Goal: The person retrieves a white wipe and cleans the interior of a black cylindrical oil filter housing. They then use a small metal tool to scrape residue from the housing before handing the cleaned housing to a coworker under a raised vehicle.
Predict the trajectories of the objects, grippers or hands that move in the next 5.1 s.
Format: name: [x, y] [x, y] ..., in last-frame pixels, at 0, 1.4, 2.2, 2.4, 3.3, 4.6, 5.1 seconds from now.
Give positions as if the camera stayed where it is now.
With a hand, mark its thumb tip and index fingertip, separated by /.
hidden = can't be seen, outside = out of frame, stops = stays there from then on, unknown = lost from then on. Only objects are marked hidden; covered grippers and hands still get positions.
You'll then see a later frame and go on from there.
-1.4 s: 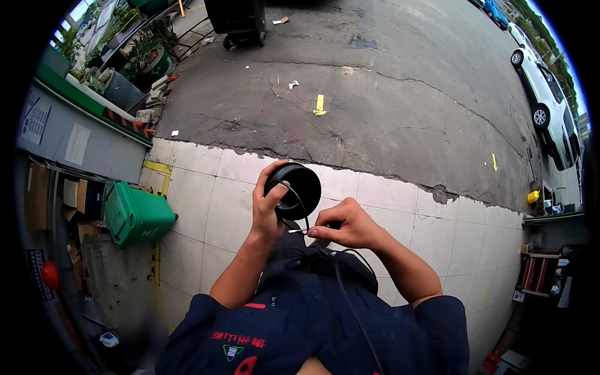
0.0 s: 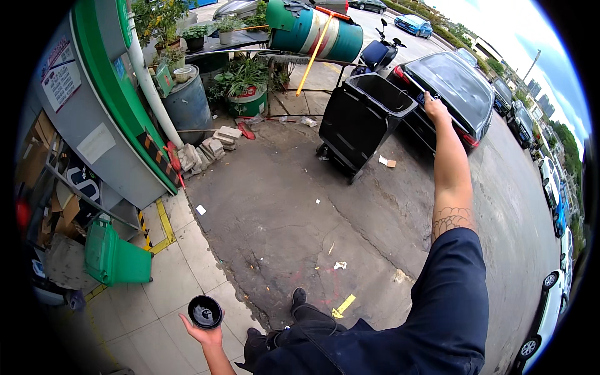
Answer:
black oil filter housing cap: [204, 312] outside hidden hidden hidden hidden hidden
left hand: [177, 315]/[193, 303] outside unknown
right hand: [424, 91]/[432, 103] [186, 327]/[189, 325] unknown

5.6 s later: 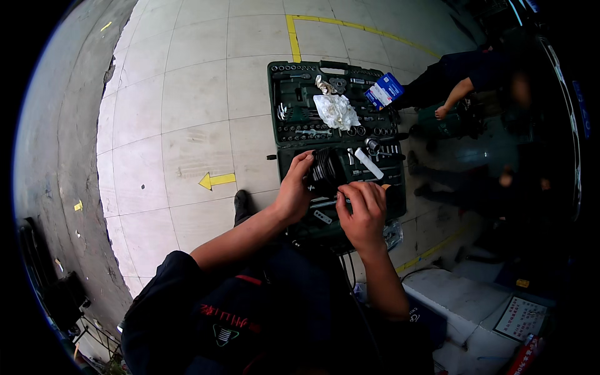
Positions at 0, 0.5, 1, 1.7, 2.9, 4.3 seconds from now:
black oil filter housing cap: [324, 171] [319, 165] [324, 179] [317, 197] [313, 209] [321, 188]
new black rubber O-ring: [335, 180] [327, 175] [321, 177] [319, 195] [315, 207] [322, 192]
left hand: [306, 156]/[316, 152] [312, 164]/[307, 148] [321, 192]/[318, 154] [302, 197]/[322, 175] [297, 195]/[327, 183] [299, 160]/[331, 152]
right hand: [340, 195]/[341, 189] [336, 195]/[334, 186] [359, 186]/[364, 167] [339, 199]/[337, 187] [333, 220]/[339, 200] [347, 216]/[346, 212]

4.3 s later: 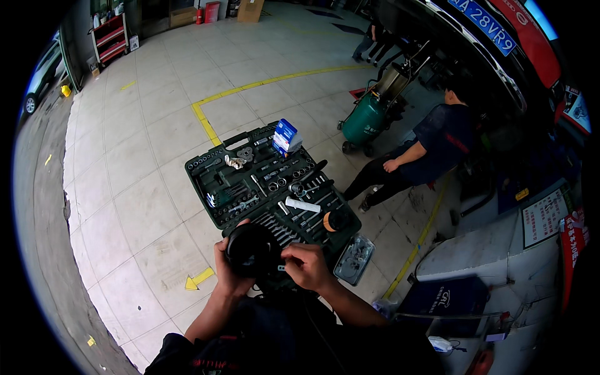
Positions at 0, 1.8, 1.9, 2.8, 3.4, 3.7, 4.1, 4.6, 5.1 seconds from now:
black oil filter housing cap: [252, 249] [271, 241] [271, 241] [258, 240] [225, 243] [210, 242] [189, 243] [172, 247] [170, 258]
new black rubber O-ring: [255, 251] [266, 247] [266, 247] [254, 249] [225, 255] [210, 256] [191, 257] [176, 260] hidden
left hand: [223, 236]/[247, 218] [253, 232]/[260, 219] [252, 232]/[259, 219] [236, 233]/[248, 228] [193, 234]/[232, 225] [182, 234]/[216, 224] [167, 237]/[193, 226] [151, 242]/[177, 228] [157, 252]/[184, 241]
right hand: [287, 260]/[283, 257] [269, 271]/[271, 266] [268, 271]/[271, 265] [266, 264]/[265, 258] [242, 265]/[250, 240] [229, 269]/[230, 254] [208, 265]/[207, 255] [193, 265]/[186, 256] [189, 286]/[192, 243]

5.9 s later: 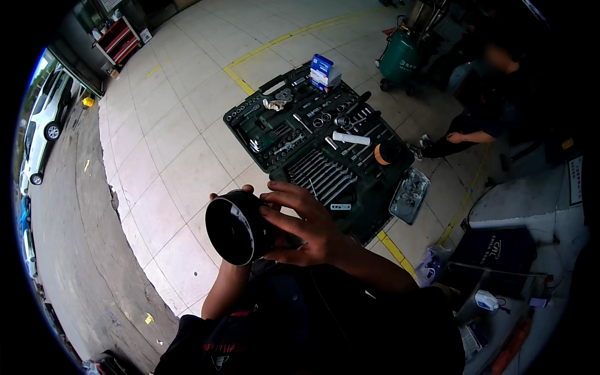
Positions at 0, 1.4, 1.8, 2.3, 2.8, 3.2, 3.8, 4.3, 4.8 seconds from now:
black oil filter housing cap: [244, 227] [343, 181] [338, 184] [330, 181] [370, 207] [414, 235] [472, 225] [491, 151] [482, 96]
orange pleated oil filter cartridge: [386, 153] [405, 158] [385, 174] [381, 184] [413, 235] [453, 260] [495, 212] [506, 145] [492, 84]
left hand: [217, 202]/[244, 188] [313, 165]/[337, 160] [306, 166]/[337, 161] [313, 184]/[323, 160] [358, 212]/[364, 180] [407, 222]/[417, 218] [476, 207]/[475, 209] [489, 133]/[491, 144] [472, 81]/[478, 85]
right hand: [266, 256]/[261, 213] [416, 153]/[392, 143] [405, 178]/[388, 150] [411, 193]/[393, 166] [435, 233]/[416, 209] [465, 259]/[457, 250] [482, 221]/[497, 197] [501, 159]/[509, 140] [495, 92]/[493, 81]

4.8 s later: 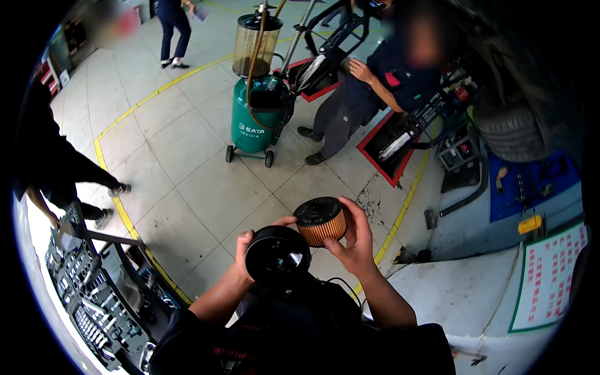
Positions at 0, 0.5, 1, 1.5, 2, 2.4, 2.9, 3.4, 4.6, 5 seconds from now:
black oil filter housing cap: [277, 257] [254, 179] [226, 160] [228, 125] [261, 68] [245, 63] hidden hidden [278, 70] [284, 95]
orange pleated oil filter cartridge: [321, 221] [292, 129] [255, 110] [254, 104] [277, 54] [259, 51] [250, 49] [243, 49] [308, 46] [308, 93]
left hand: [246, 228]/[290, 217] [214, 153]/[262, 128] [191, 146]/[232, 125] [208, 103]/[237, 106] [233, 57]/[258, 63] [228, 49]/[251, 54] [243, 39]/[266, 48] [250, 37]/[273, 48] [261, 53]/[291, 63] [264, 77]/[284, 87]
right hand: [324, 243]/[341, 199] [310, 123]/[301, 107] [265, 116]/[264, 93] [268, 105]/[263, 87] outside outside outside outside [315, 44]/[326, 37] [319, 92]/[323, 90]

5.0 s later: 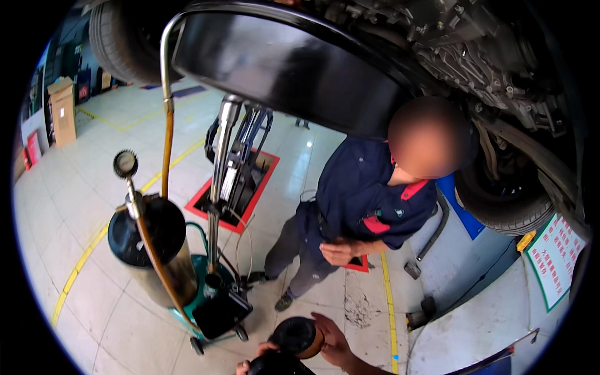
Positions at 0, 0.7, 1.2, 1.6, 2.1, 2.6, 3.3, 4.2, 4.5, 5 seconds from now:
black oil filter housing cap: [275, 366] [282, 325] [255, 356] [234, 352] [219, 349] [212, 350] [207, 349] [199, 350] [197, 350] [192, 355]
orange pleated oil filter cartridge: [298, 337] [313, 286] [426, 38] [403, 11] outside outside outside outside outside hidden
left hand: [227, 358]/[255, 337] [233, 315]/[262, 288] [188, 370]/[215, 328] [188, 341]/[211, 311] [179, 340]/[198, 311] [178, 340]/[195, 314] [173, 339]/[192, 312] [165, 344]/[186, 316] [162, 344]/[183, 315] [158, 349]/[179, 320]
right hand: [321, 340]/[308, 309] [323, 266]/[321, 245] [453, 71]/[441, 50] [405, 22]/[393, 21] outside [393, 0]/outside [400, 0]/outside [397, 5]/[378, 1] outside [389, 1]/outside

